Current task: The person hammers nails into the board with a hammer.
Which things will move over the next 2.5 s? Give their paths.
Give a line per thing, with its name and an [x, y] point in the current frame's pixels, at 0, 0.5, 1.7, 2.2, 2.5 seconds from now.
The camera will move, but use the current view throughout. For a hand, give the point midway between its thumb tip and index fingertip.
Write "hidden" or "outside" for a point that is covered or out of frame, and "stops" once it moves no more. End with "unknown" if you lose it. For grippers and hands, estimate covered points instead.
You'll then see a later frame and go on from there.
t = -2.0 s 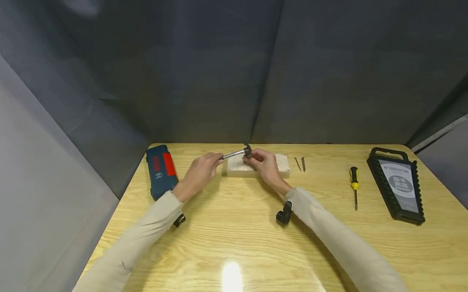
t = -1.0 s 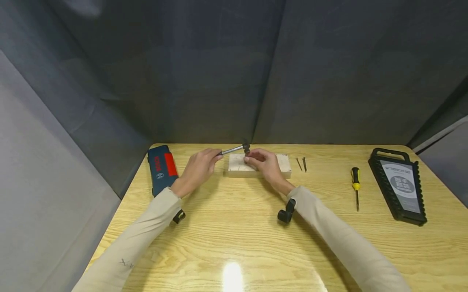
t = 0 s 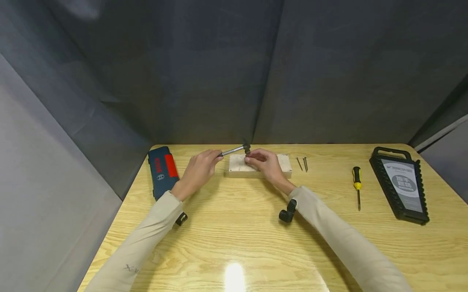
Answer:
right hand: [253, 158] [253, 158] [253, 158] [257, 155] [269, 150]

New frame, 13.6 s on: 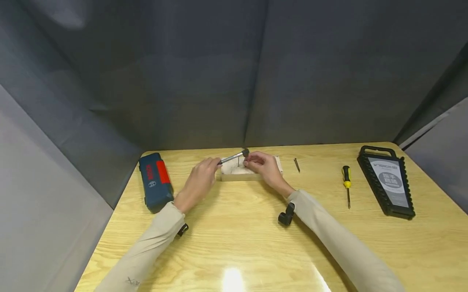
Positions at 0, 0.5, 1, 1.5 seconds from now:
right hand: [252, 161] [252, 161] [252, 160] [266, 155]

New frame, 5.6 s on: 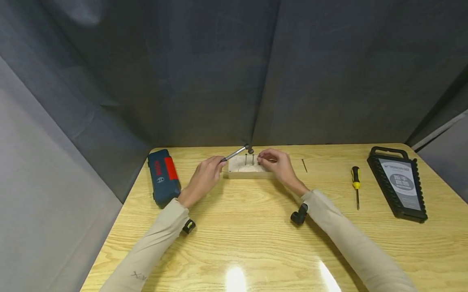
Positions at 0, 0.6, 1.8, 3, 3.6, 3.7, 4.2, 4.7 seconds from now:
small claw hammer with black handle: [228, 157] [232, 144] [238, 154] [238, 157] [239, 151] [239, 157] [237, 158] [239, 153]
left hand: [232, 164] [236, 151] [242, 159] [242, 161] [242, 152] [243, 161] [241, 163] [242, 157]

